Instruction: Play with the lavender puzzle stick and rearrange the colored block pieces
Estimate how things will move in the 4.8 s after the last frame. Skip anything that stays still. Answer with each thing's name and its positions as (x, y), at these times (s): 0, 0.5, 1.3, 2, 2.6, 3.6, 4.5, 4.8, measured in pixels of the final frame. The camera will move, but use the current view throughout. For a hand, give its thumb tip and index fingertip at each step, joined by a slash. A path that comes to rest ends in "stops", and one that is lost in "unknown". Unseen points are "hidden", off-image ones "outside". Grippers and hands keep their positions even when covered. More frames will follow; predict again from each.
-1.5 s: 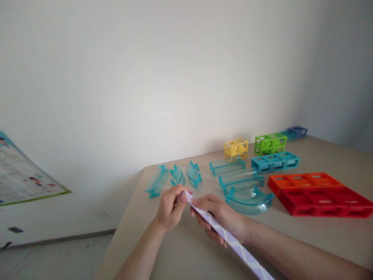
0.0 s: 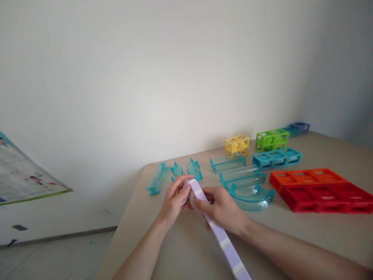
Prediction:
lavender snake puzzle stick: (219, 232) (220, 239) (231, 235) (225, 239) (226, 236) (230, 230) (212, 234) (215, 233)
left hand: (190, 185)/(194, 179) (187, 189)/(194, 189) (182, 203)/(194, 185) (187, 195)/(194, 193) (187, 200)/(196, 193) (184, 183)/(190, 183) stops
right hand: (194, 200)/(191, 205) (193, 210)/(187, 221) (198, 196)/(197, 214) (194, 204)/(189, 220) (200, 194)/(192, 218) (199, 196)/(196, 209) (198, 196)/(198, 217) (197, 195)/(196, 211)

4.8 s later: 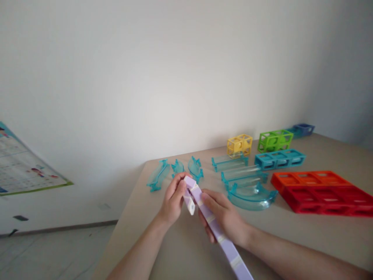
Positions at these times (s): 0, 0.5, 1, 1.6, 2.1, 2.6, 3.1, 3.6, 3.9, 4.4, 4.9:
lavender snake puzzle stick: (217, 230) (223, 230) (229, 245) (221, 237) (224, 235) (232, 236) (219, 234) (228, 243) (233, 239) (227, 227) (225, 228)
left hand: (185, 180)/(191, 179) (184, 182)/(192, 184) (190, 185)/(194, 184) (186, 190)/(195, 200) (187, 198)/(191, 199) (189, 196)/(192, 196) (189, 194)/(191, 196) (188, 211)/(190, 204) (189, 211)/(190, 197) (184, 195)/(187, 175) (189, 196)/(188, 173)
right hand: (200, 193)/(198, 208) (201, 195)/(193, 210) (193, 207)/(195, 210) (197, 213)/(192, 228) (197, 205)/(198, 226) (196, 202)/(201, 224) (196, 202)/(195, 223) (192, 208)/(199, 231) (196, 203)/(198, 223) (200, 201)/(195, 209) (197, 198)/(196, 210)

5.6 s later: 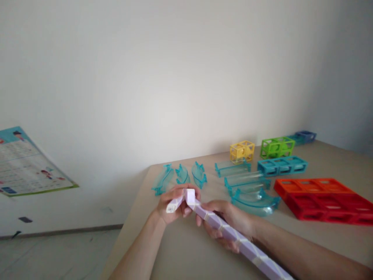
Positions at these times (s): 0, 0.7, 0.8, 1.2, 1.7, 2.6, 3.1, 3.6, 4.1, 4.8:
lavender snake puzzle stick: (232, 233) (230, 243) (233, 243) (235, 240) (228, 235) (221, 230) (221, 228) (215, 230) (225, 250) (212, 225)
left hand: (181, 191)/(197, 193) (190, 192)/(196, 193) (191, 193)/(197, 199) (193, 195)/(195, 205) (189, 188)/(191, 196) (190, 180)/(189, 187) (178, 176)/(187, 176) (190, 186)/(190, 181) (191, 185)/(187, 199) (191, 184)/(190, 198)
right hand: (202, 207)/(197, 224) (196, 208)/(200, 216) (197, 211)/(201, 216) (199, 209)/(201, 218) (204, 197)/(204, 217) (208, 190)/(204, 213) (200, 195)/(201, 204) (198, 199)/(199, 204) (197, 223)/(204, 231) (199, 230)/(211, 231)

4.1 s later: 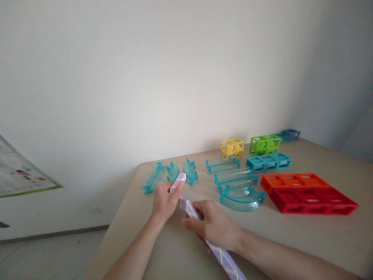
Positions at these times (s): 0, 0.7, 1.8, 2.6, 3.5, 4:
lavender snake puzzle stick: (212, 246) (201, 222) (191, 223) hidden (196, 159) (196, 159)
wavy clear teal track piece: (153, 177) (153, 177) (153, 177) (153, 177) (157, 172) (163, 178)
left hand: (181, 183)/(176, 197) (180, 182)/(179, 195) (164, 172)/(181, 175) (175, 174)/(189, 177) (163, 175)/(162, 180) (155, 178)/(153, 173)
right hand: (185, 221)/(193, 228) (187, 228)/(199, 228) (184, 233)/(187, 233) unknown

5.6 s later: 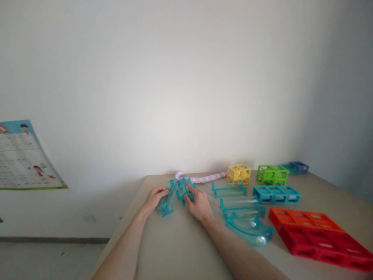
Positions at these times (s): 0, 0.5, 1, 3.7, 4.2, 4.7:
wavy clear teal track piece: (168, 198) (166, 198) (165, 200) hidden (164, 205) (163, 206)
small curved clear teal track piece: (188, 194) (186, 196) (187, 206) (186, 210) stops
left hand: (169, 191)/(167, 196) (169, 191)/(167, 195) (169, 191)/(171, 185) unknown
right hand: (187, 195)/(186, 182) (184, 202)/(181, 188) (187, 203)/(182, 185) (185, 198)/(181, 188) stops

